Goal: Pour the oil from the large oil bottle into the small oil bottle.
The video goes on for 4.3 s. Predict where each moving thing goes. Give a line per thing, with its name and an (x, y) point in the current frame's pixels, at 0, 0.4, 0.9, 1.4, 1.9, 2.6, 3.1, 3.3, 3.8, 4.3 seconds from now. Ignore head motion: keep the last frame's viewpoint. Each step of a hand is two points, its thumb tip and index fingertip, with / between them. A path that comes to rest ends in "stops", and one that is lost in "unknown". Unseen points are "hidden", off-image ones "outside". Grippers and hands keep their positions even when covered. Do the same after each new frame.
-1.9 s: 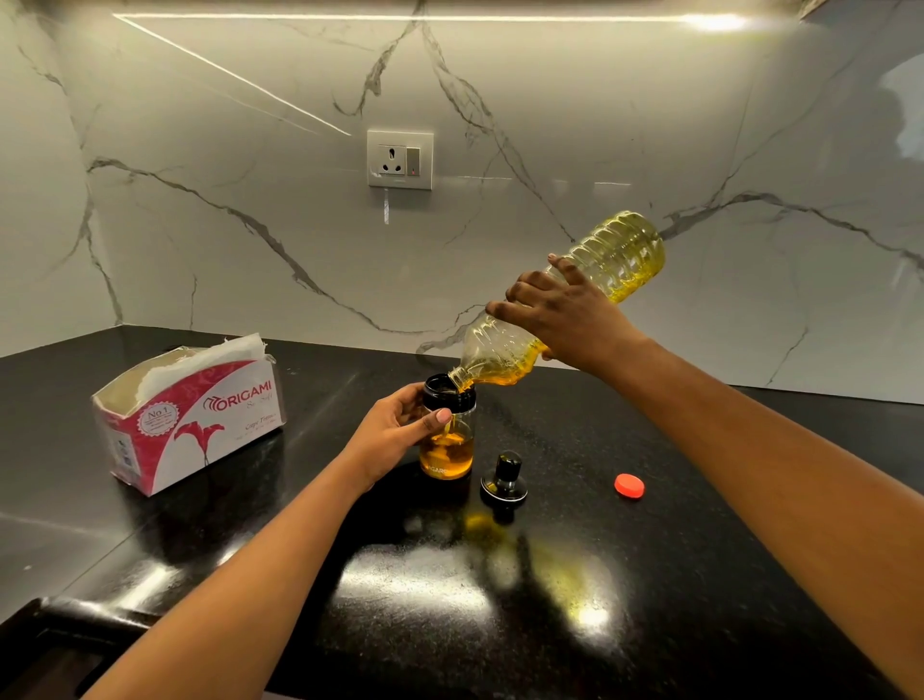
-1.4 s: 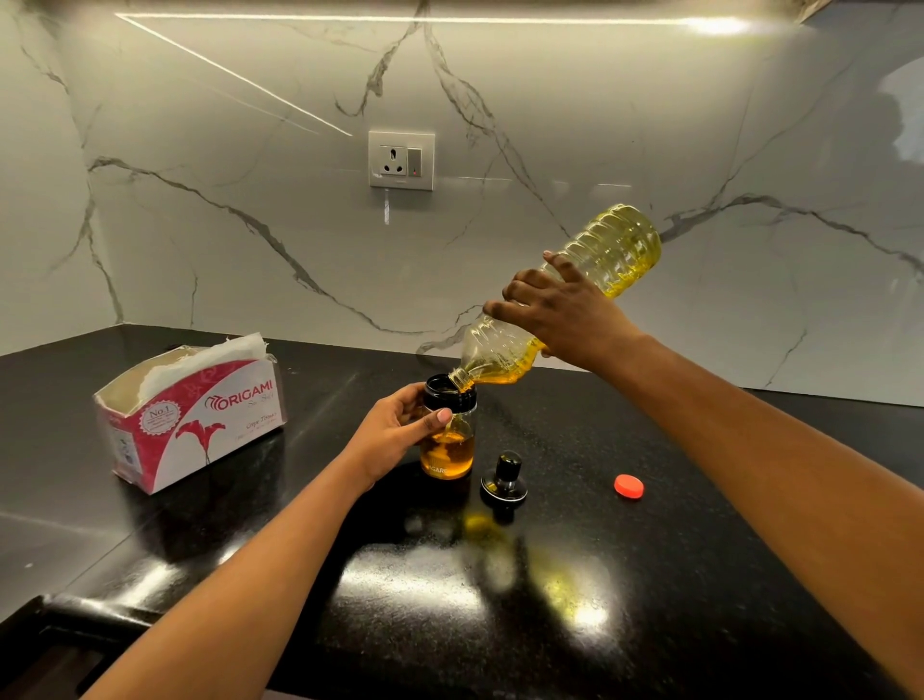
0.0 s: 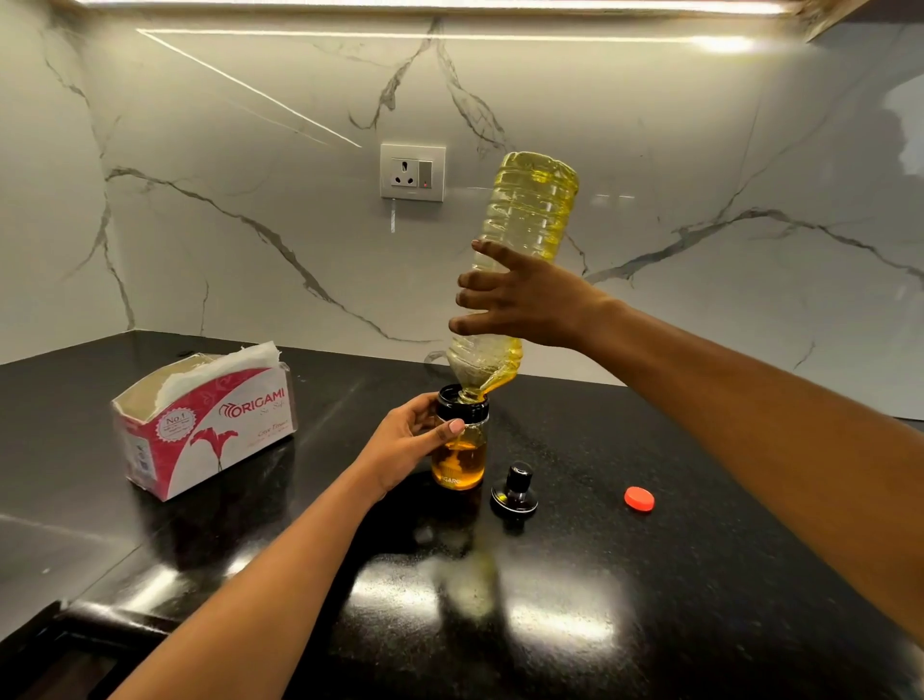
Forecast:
large clear plastic oil bottle: (511, 271) (505, 260) (501, 242) (506, 234) (512, 222) (520, 204) (520, 188) (521, 192) (519, 198) (517, 199)
right hand: (539, 310)/(470, 314) (533, 297)/(462, 300) (531, 282)/(457, 282) (529, 271)/(458, 272) (517, 253)/(461, 261) (526, 243)/(464, 243) (525, 230)/(461, 230) (528, 231)/(462, 231) stops

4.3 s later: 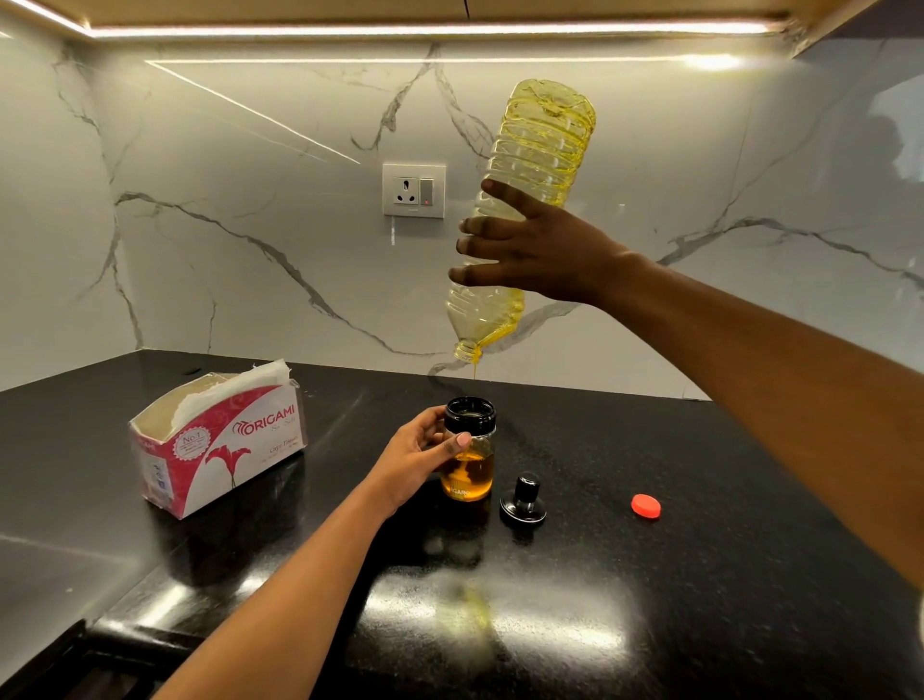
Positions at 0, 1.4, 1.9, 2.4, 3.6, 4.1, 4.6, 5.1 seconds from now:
large clear plastic oil bottle: (518, 218) (518, 239) (516, 258) (525, 244) (533, 286) (530, 278) (541, 277) (580, 301)
left hand: (474, 438)/(460, 411) (470, 440)/(459, 412) (469, 441)/(462, 412) (470, 442)/(462, 413) (485, 458)/(468, 414) stops
right hand: (528, 252)/(467, 255) (515, 265)/(472, 273) (532, 289)/(468, 293) (536, 276)/(474, 278) (538, 309)/(485, 311) (536, 303)/(481, 305) (541, 301)/(490, 303) (572, 322)/(522, 311)

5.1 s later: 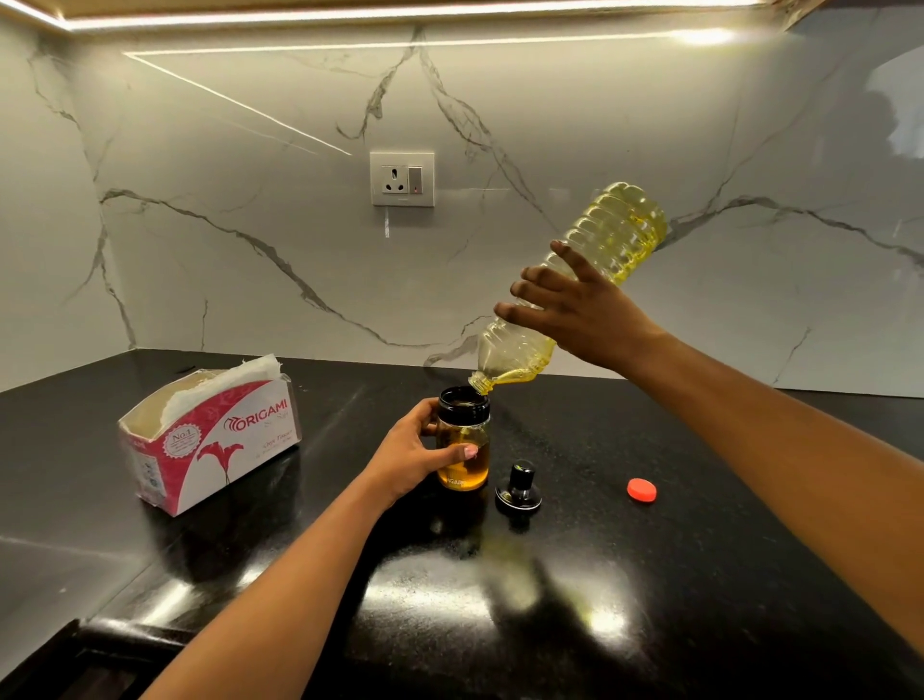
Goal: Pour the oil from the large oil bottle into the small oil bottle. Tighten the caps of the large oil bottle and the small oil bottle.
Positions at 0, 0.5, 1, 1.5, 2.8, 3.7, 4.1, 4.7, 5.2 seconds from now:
large clear plastic oil bottle: (570, 286) (586, 333) (597, 339) (616, 356) (559, 429) stops
red bottle cap: (641, 489) (641, 489) (641, 489) (641, 489) hidden (643, 492) (625, 397) (578, 270) (574, 270)
left hand: (476, 451)/(460, 404) (476, 450)/(459, 405) (476, 449)/(459, 404) (480, 451)/(461, 406) (547, 507)/(513, 425) (592, 529)/(539, 436) (583, 529)/(538, 440) (585, 537)/(541, 444) (583, 537)/(547, 448)
right hand: (564, 308)/(513, 298) (564, 378)/(536, 312) (581, 383)/(544, 328) (577, 388)/(564, 319) (520, 414)/(565, 359) (634, 503)/(636, 466) (621, 404)/(608, 395) (585, 272)/(549, 258) (570, 272)/(545, 268)

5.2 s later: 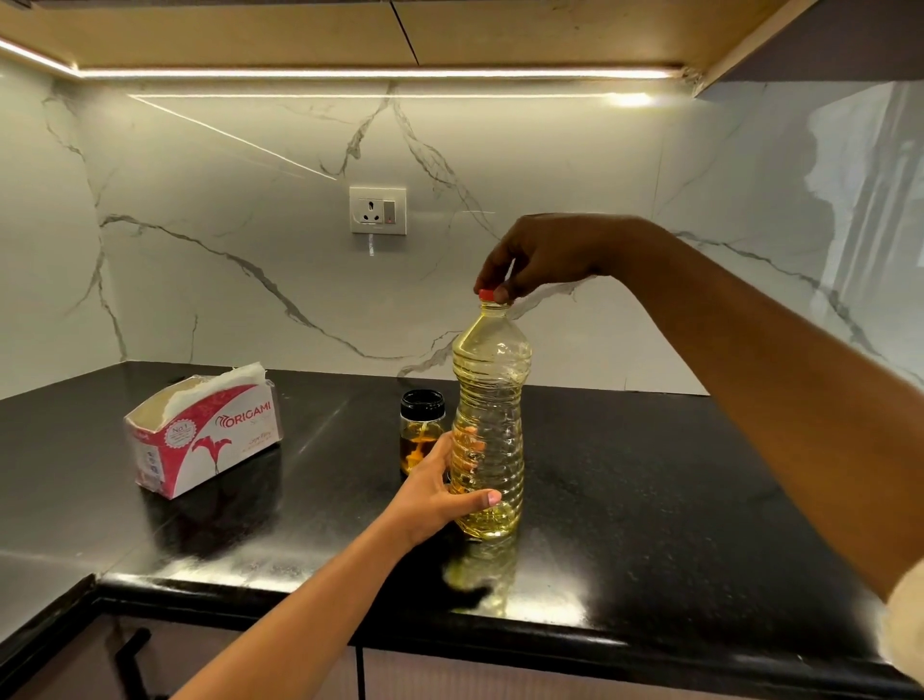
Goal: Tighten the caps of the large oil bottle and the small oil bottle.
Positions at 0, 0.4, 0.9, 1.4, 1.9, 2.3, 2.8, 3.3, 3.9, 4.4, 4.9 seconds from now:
large clear plastic oil bottle: (489, 419) (491, 418) (491, 419) (490, 420) (491, 421) (490, 421) (492, 422) (494, 418) (517, 414) (549, 386) (545, 383)
red bottle cap: (491, 294) (495, 294) (498, 295) (491, 295) (495, 295) (497, 296) (498, 297) (500, 294) (521, 293) (557, 286) (553, 286)
left hand: (504, 501)/(483, 436) (505, 500)/(482, 433) (506, 501)/(483, 435) (506, 502)/(484, 436) (508, 500)/(485, 434) (508, 500)/(486, 436) (509, 500)/(487, 436) (510, 501)/(489, 442) (493, 498)/(487, 439) (437, 442)/(389, 399) (442, 442)/(410, 410)
right hand: (491, 295)/(475, 292) (461, 245)/(499, 276) (462, 287)/(509, 292) (485, 292)/(481, 291) (499, 286)/(480, 287) (456, 292)/(514, 293) (467, 293)/(502, 290) (558, 264)/(540, 328) (493, 482)/(528, 415) (524, 440)/(558, 391) (543, 401)/(553, 386)

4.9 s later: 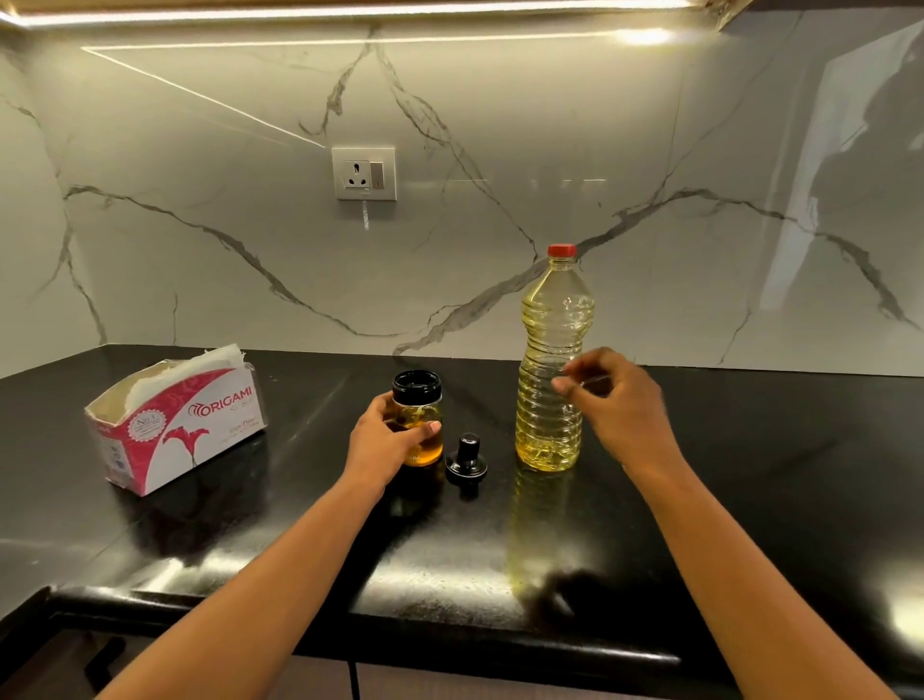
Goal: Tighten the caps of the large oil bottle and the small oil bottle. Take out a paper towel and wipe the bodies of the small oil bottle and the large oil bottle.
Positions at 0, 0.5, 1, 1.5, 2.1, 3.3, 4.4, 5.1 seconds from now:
small glass oil bottle with black collar: (419, 419) (417, 418) (422, 420) (422, 420) (429, 425) (444, 402) stops
black lid with knob: (466, 460) (470, 456) (426, 351) (424, 369) (429, 371) (463, 365) stops
pink and white paper towel box: (178, 420) (178, 420) (178, 420) (178, 420) (178, 420) (178, 420) (200, 417) (205, 418)
left hand: (439, 427)/(404, 392) (439, 431)/(405, 396) (444, 432)/(413, 399) (443, 432)/(416, 404) (452, 434)/(428, 407) (324, 395)/(323, 375) (180, 445)/(126, 381) (181, 448)/(128, 385)
right hand: (551, 382)/(562, 365) (464, 453)/(466, 429) (428, 348)/(413, 329) (415, 366)/(410, 349) (395, 361)/(455, 363) (415, 413)/(421, 412) (206, 387)/(192, 367) (195, 371)/(201, 369)

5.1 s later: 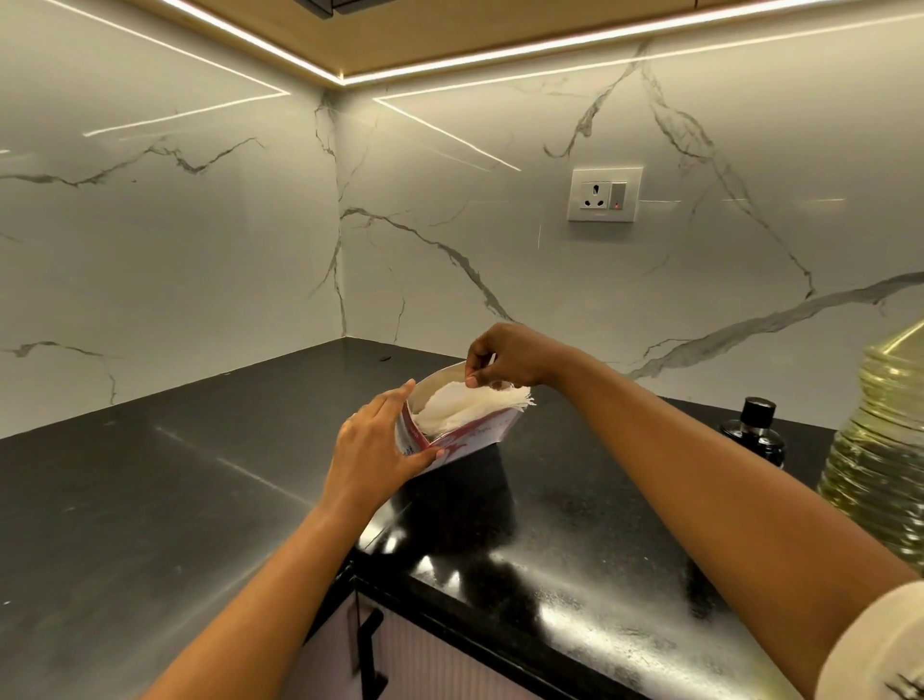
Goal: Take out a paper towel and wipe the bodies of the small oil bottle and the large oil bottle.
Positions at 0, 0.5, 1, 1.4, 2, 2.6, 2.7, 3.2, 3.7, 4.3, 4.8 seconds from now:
small glass oil bottle with black collar: (754, 456) (754, 456) (754, 456) (754, 456) (755, 473) (756, 488) (757, 489) (739, 497) stops
black lid with knob: (755, 423) (755, 423) (755, 423) (755, 423) (755, 423) (755, 423) (756, 422) (732, 428) (734, 429) (727, 434) (735, 431)
pink and white paper towel box: (459, 423) (456, 421) (433, 421) stops
white paper towel: (459, 400) (454, 366) (469, 314) (587, 443) (730, 497) (860, 445) (833, 445) (758, 455) (764, 453) (760, 458) (768, 460)
left hand: (448, 450)/(411, 383) (449, 440)/(403, 380) (442, 428)/(370, 363) (566, 434)/(560, 416) (691, 483)/(683, 483) (778, 480)/(725, 416) (776, 481)/(730, 427) (750, 484)/(708, 431) (752, 488)/(710, 433) (743, 489)/(714, 438) (730, 485)/(703, 436)
right hand: (466, 379)/(466, 377) (474, 331)/(472, 330) (500, 313)/(506, 292) (617, 414)/(623, 407) (763, 492)/(762, 480) (852, 471)/(872, 455) (830, 468)/(835, 438) (776, 456)/(743, 422) (781, 433)/(740, 421) (794, 438)/(743, 431) (809, 431)/(737, 434)

